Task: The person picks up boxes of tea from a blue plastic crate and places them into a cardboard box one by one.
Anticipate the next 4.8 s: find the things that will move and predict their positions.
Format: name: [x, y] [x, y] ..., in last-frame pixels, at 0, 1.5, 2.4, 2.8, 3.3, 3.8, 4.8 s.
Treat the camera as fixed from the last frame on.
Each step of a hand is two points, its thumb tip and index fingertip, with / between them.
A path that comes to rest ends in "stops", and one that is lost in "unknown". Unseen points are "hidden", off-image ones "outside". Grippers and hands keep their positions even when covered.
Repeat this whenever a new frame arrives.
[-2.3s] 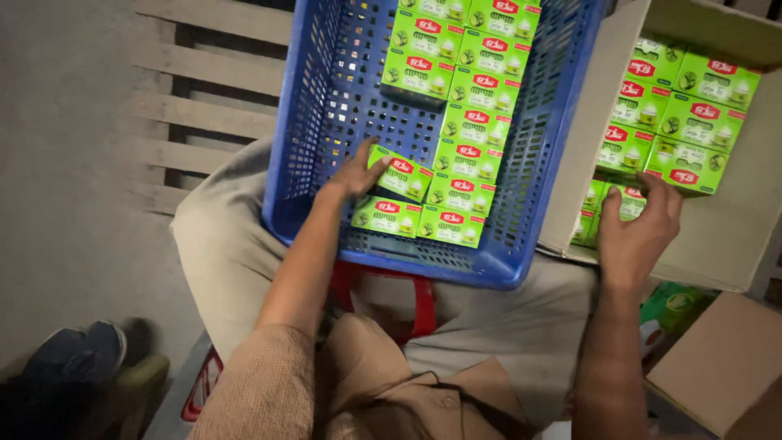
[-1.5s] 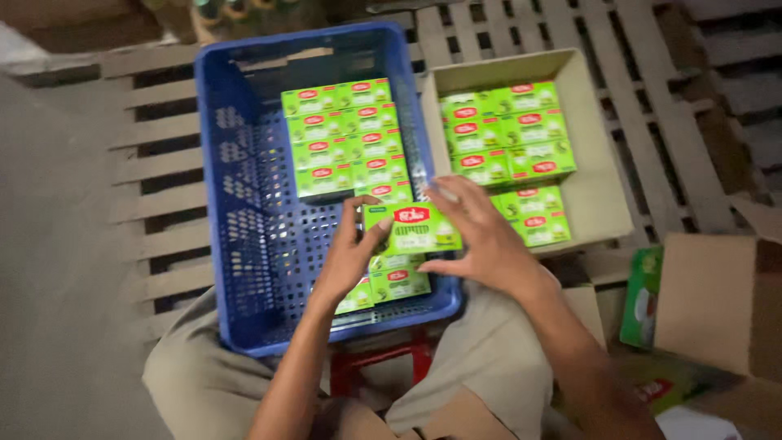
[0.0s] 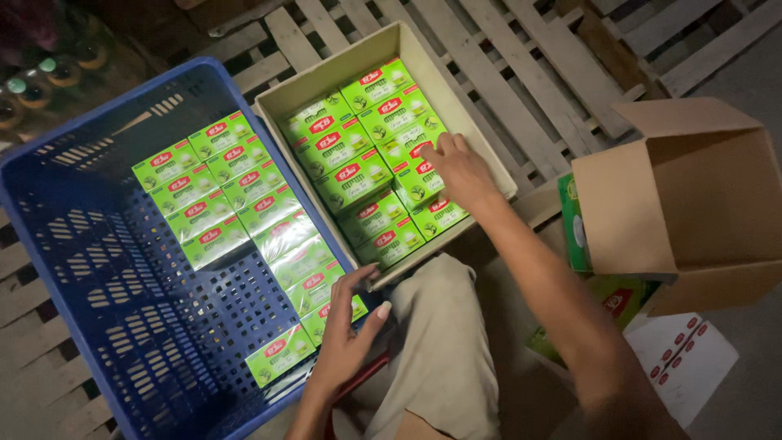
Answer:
green tea box: [280, 356] [284, 344] [240, 321] [296, 277] [403, 204] [449, 198] [445, 204]
left hand: [383, 306]/[374, 270] [279, 361]/[235, 349] [222, 330]/[199, 319] [254, 295]/[243, 268] [307, 296]/[290, 250] [382, 310]/[357, 254] [356, 302]/[329, 252]
right hand: [443, 199]/[426, 159] [354, 240]/[349, 234] [352, 226]/[347, 213] [306, 337]/[280, 260] [416, 243]/[389, 189] [469, 217]/[437, 182] [421, 215]/[437, 184]

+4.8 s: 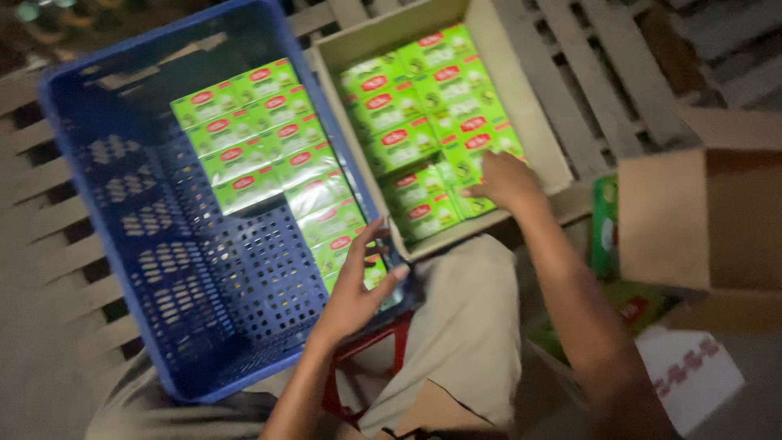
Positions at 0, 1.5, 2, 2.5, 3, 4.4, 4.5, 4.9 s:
green tea box: [485, 186] [506, 178] stops
green tea box: [247, 189] [238, 197] [343, 198] [441, 165] [415, 175] stops
left hand: [401, 270]/[378, 217] [215, 201]/[200, 201] [307, 203]/[287, 177] [374, 224]/[346, 186] [415, 259]/[390, 217] [206, 176]/[186, 173] [209, 168]/[191, 171] [200, 162]/[191, 163]
right hand: [467, 192]/[487, 164] [465, 164]/[471, 157] [390, 227]/[398, 158] [451, 207]/[448, 144] [428, 197]/[406, 153] [450, 172]/[449, 161] [469, 166]/[468, 155] [464, 166]/[465, 155]

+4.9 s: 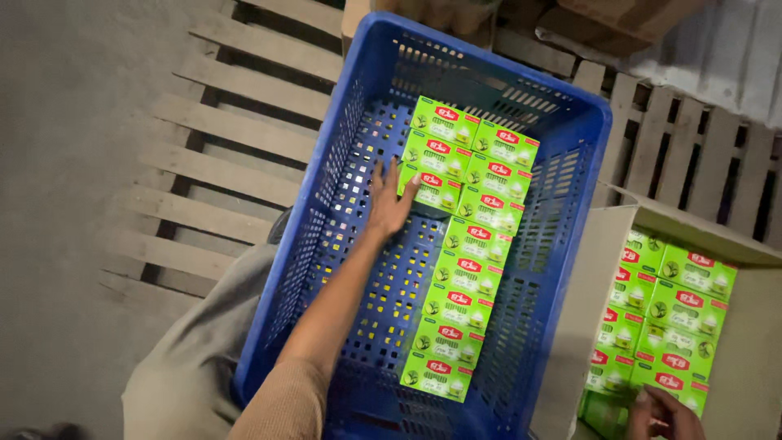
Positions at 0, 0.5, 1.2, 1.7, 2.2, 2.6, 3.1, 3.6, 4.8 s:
green tea box: [429, 189] [412, 201] outside outside [574, 402] [579, 408] stops
green tea box: [458, 308] [458, 308] [458, 308] [458, 308] [458, 308] [458, 308] [458, 308] [459, 308] [597, 424]
left hand: [415, 177]/[392, 158] [407, 197]/[383, 183] outside/[576, 363] outside/[553, 399] outside/[553, 397] outside/[546, 400] [467, 342]/[462, 317] [462, 306]/[420, 277] [564, 395]/[535, 334]
right hand: [643, 397]/[650, 386] [649, 397]/[648, 386] outside/[634, 431] outside/[635, 421] [565, 426]/[579, 389] [565, 405]/[571, 396] [597, 393]/[595, 388] [613, 385]/[615, 383] outside

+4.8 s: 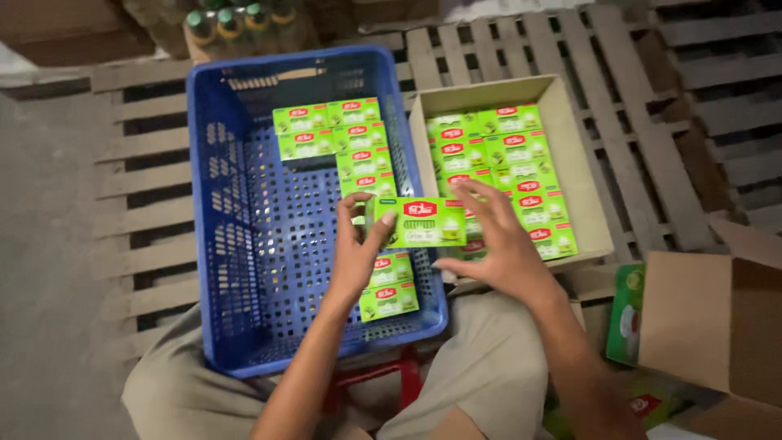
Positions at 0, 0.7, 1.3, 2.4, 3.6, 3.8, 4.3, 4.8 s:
green tea box: [417, 221] [526, 104] stops
green tea box: [364, 215] [364, 215] [364, 215] [364, 215] [360, 205] [382, 181] [477, 199] [533, 132]
left hand: [391, 217]/[368, 197] [471, 247]/[455, 214] [470, 251]/[450, 210] [344, 207]/[330, 209] [351, 200]/[330, 197] [370, 180]/[342, 164] [470, 201]/[440, 175] [475, 228]/[464, 200]
right hand: [437, 262]/[451, 193] [534, 131]/[527, 84] [548, 131]/[529, 90] [465, 213]/[460, 202] [471, 194]/[470, 180] [456, 203]/[464, 169] [488, 232]/[483, 176] [550, 151]/[543, 112]

